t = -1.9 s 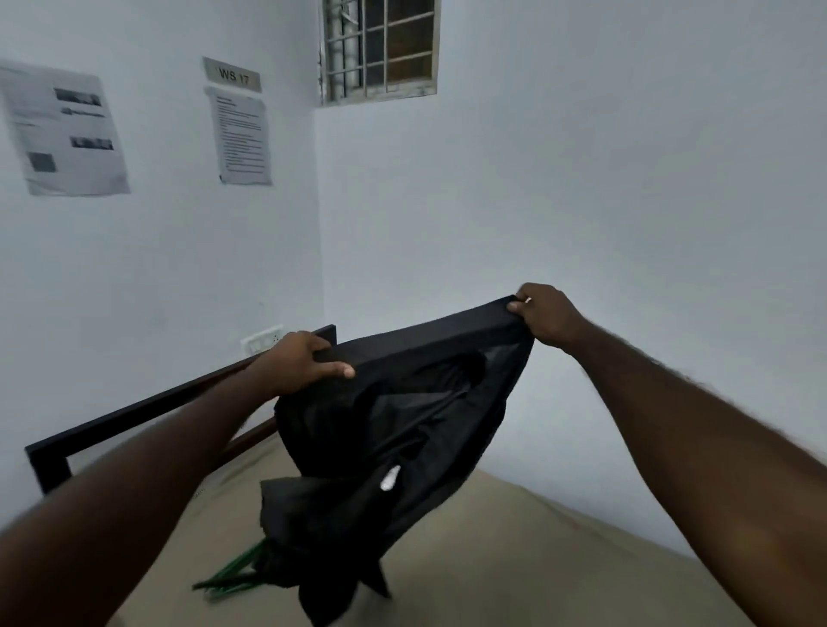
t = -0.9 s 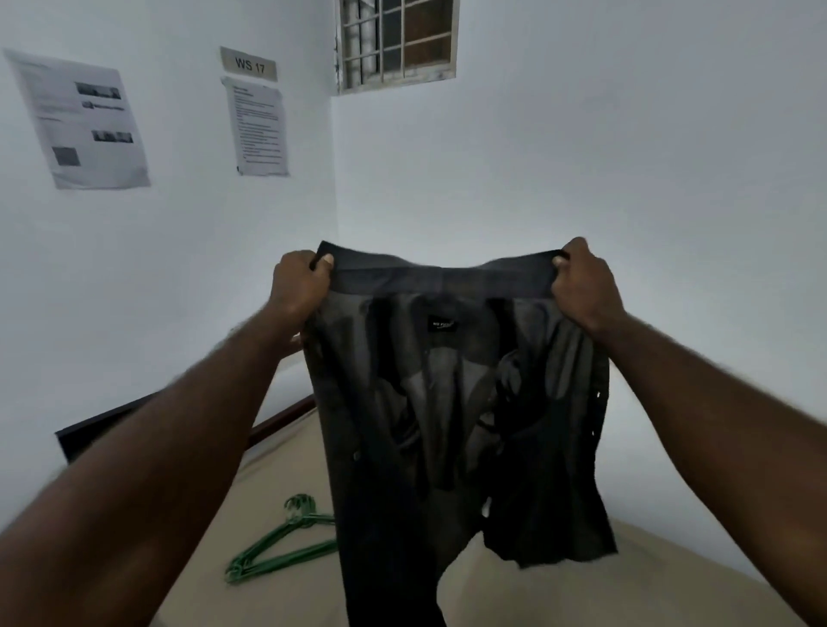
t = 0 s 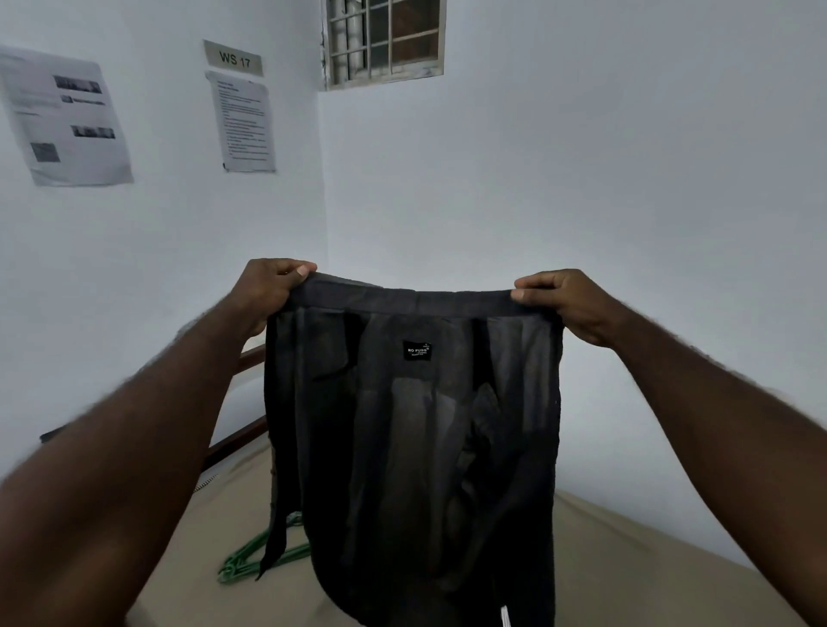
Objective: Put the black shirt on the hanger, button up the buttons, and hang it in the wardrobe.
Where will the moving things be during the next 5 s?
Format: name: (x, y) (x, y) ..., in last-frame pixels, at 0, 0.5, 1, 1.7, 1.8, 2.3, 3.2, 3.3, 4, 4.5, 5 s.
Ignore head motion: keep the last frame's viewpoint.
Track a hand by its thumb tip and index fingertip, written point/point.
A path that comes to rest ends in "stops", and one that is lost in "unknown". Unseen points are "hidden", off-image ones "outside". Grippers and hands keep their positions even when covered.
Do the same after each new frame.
black button-up shirt: (416, 452) (419, 435) (433, 416) (424, 465) (418, 474) (393, 496) (377, 545) (380, 513) outside outside outside
left hand: (310, 268)/(319, 269) (324, 296)/(316, 301) (316, 243)/(312, 250) (359, 327)/(362, 326) (358, 335)/(352, 337) (357, 386)/(356, 383) (343, 430)/(332, 422) (349, 380)/(333, 373) (379, 518)/(351, 512) (397, 569)/(349, 524) (422, 516)/(401, 465)
right hand: (518, 295)/(514, 291) (537, 280)/(541, 287) (539, 277)/(541, 283) (496, 329)/(485, 326) (501, 331)/(487, 329) (482, 356)/(475, 353) (467, 403)/(468, 396) (463, 368)/(465, 359) (506, 454)/(504, 450) (566, 464)/(511, 415) (625, 556)/(593, 548)

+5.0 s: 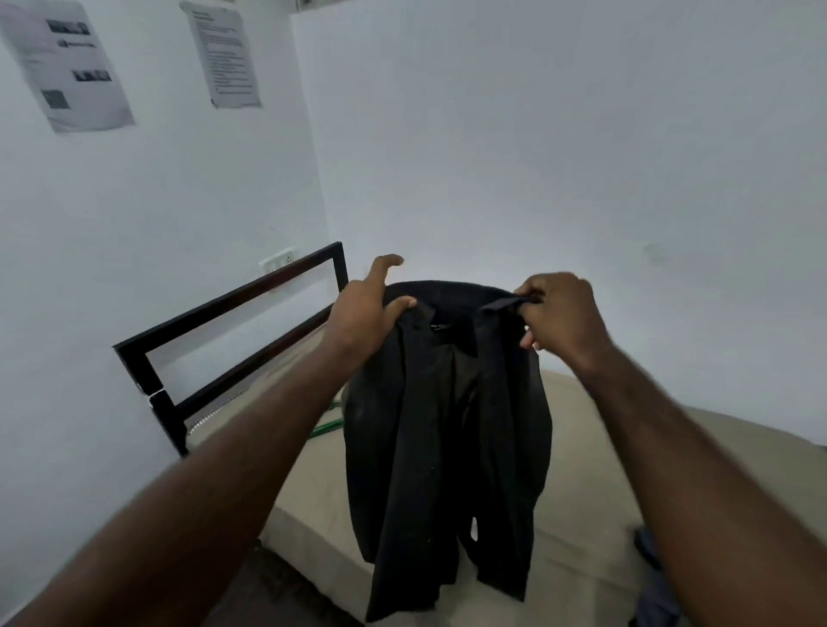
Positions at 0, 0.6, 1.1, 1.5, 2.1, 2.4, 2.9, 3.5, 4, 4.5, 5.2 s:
black button-up shirt: (448, 440) (430, 367) (433, 399) (449, 444) (452, 438) (442, 437) (445, 451) (449, 469) (450, 488) stops
left hand: (411, 296)/(396, 272) (399, 287)/(398, 279) (410, 360)/(402, 359) (398, 502)/(373, 501) (381, 473)/(377, 469) (359, 473)/(350, 466) (414, 520)/(415, 500) (424, 538)/(432, 534) (419, 578)/(414, 584) (442, 539)/(452, 517) (444, 534)/(448, 516)
right hand: (531, 306)/(512, 302) (498, 314)/(500, 290) (459, 371)/(475, 365) (465, 501)/(487, 508) (516, 489)/(521, 496) (509, 478)/(517, 482) (487, 511)/(500, 513) (457, 530)/(467, 536) (458, 562)/(474, 583) (509, 514)/(515, 517) (493, 536)/(502, 537)

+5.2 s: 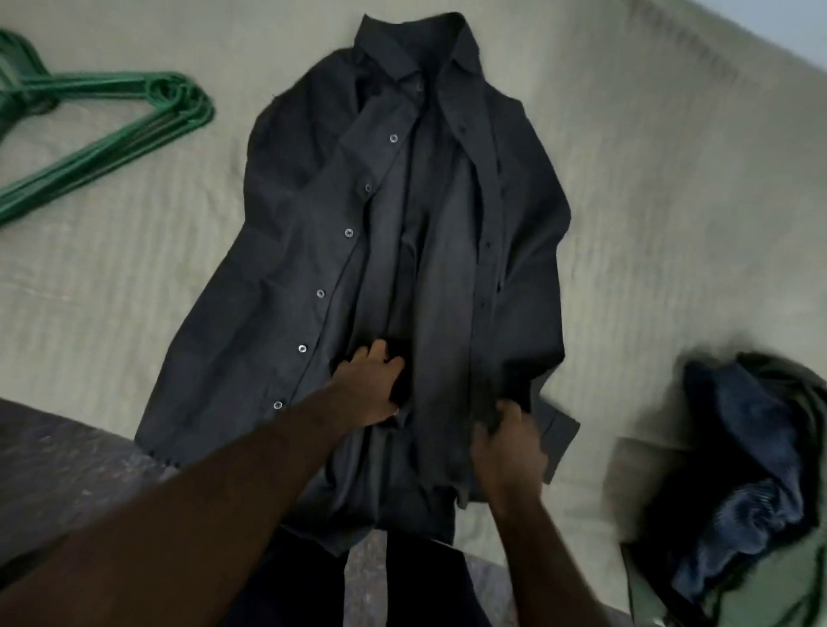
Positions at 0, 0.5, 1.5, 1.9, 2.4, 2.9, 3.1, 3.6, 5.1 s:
black button-up shirt: (394, 284) (400, 279) (399, 265) (412, 280) (412, 280) (412, 280) (406, 281) (389, 241) (407, 354)
green plastic hanger: hidden hidden outside (313, 72) (463, 182) (502, 164) (522, 146) (473, 105) (431, 209)
left hand: (394, 407)/(397, 359) (223, 239)/(229, 228) (29, 133)/(52, 123) (319, 173)/(326, 160) (435, 234)/(434, 223) (398, 187)/(389, 183) (358, 231)/(337, 202) (278, 133)/(291, 151) (382, 385)/(327, 320)
right hand: (485, 425)/(497, 413) (259, 246)/(273, 202) (229, 258)/(246, 226) (353, 159)/(344, 152) (494, 218)/(499, 210) (504, 219)/(503, 214) (518, 203)/(518, 198) (463, 168)/(465, 161) (465, 360)/(494, 348)

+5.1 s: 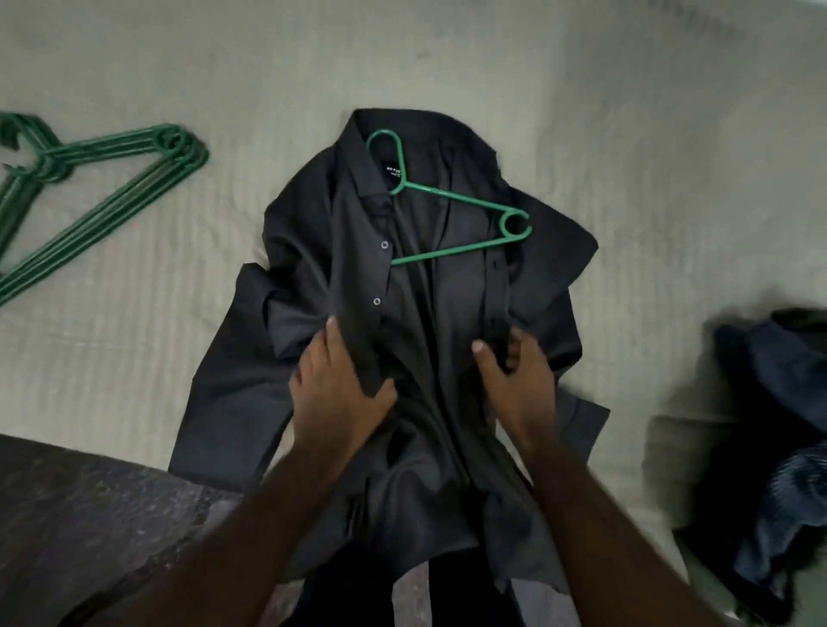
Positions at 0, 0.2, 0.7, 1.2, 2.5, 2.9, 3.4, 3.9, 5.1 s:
black button-up shirt: (413, 356) (411, 359) (429, 346) (424, 341) (401, 326) (393, 319) (393, 319) (394, 312) (392, 311)
green plastic hanger: (416, 209) (420, 207) (427, 208) (403, 214) (385, 158) stops
left hand: (391, 390)/(330, 332) (432, 290)/(422, 240) (423, 261)/(421, 250) (382, 263)/(383, 254) (363, 275)/(357, 281) (368, 206)/(372, 176) (382, 197)/(391, 192) (390, 199)/(389, 209) (389, 196)/(387, 205)
right hand: (471, 354)/(503, 339) (489, 265)/(520, 251) (531, 251)/(533, 226) (584, 201)/(569, 219) (418, 253)/(417, 244) (411, 253)/(428, 234) (387, 228)/(406, 214) (417, 209)/(409, 210) (408, 209)/(411, 206)

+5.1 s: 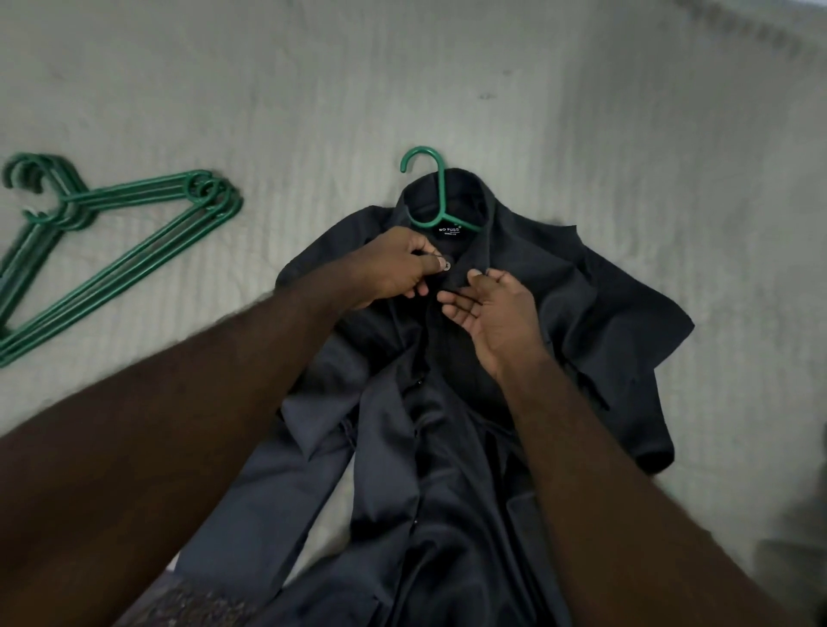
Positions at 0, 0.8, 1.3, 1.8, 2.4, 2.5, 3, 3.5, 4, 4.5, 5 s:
black button-up shirt: (446, 401) (447, 405) (444, 403) (444, 402) (445, 403) (446, 403) (445, 401) (447, 405) (449, 419) stops
left hand: (444, 259)/(442, 270) (446, 264)/(445, 269) (442, 264)/(444, 270) (440, 262)/(442, 266) (438, 252)/(438, 267) (437, 250)/(439, 267) (438, 254)/(442, 258) (408, 244)/(398, 223) (384, 431)/(372, 424) (418, 338)/(417, 328) (425, 326)/(422, 333)
right hand: (467, 275)/(472, 273) (456, 275)/(456, 275) (449, 274)/(449, 272) (444, 271)/(443, 275) (440, 267)/(444, 272) (440, 267)/(445, 269) (447, 264)/(448, 266) (436, 314)/(450, 322) (495, 383)/(500, 384) (448, 336)/(467, 319) (449, 335)/(466, 324)

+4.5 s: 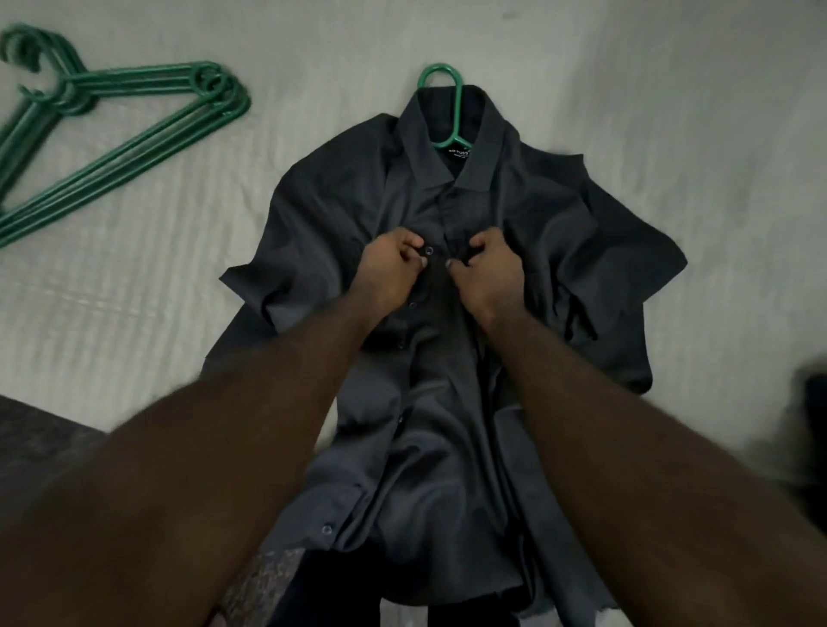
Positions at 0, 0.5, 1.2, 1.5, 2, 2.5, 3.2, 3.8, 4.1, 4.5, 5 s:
left hand: (419, 259)/(419, 249) (427, 248)/(424, 254) (423, 244)/(421, 252) (418, 246)/(420, 252) (412, 250)/(413, 255) (414, 252)/(414, 256) (413, 249)/(415, 255) (412, 246)/(416, 253) (414, 240)/(412, 257) (411, 244)/(412, 256) (413, 247)/(400, 243)
right hand: (449, 257)/(469, 244) (450, 257)/(468, 246) (454, 245)/(446, 246) (424, 254)/(421, 253) (423, 257)/(425, 256) (419, 257)/(422, 259) (420, 257)/(416, 257) (417, 257)/(419, 258) (418, 250)/(420, 264) (418, 260)/(417, 265) (426, 263)/(424, 259)

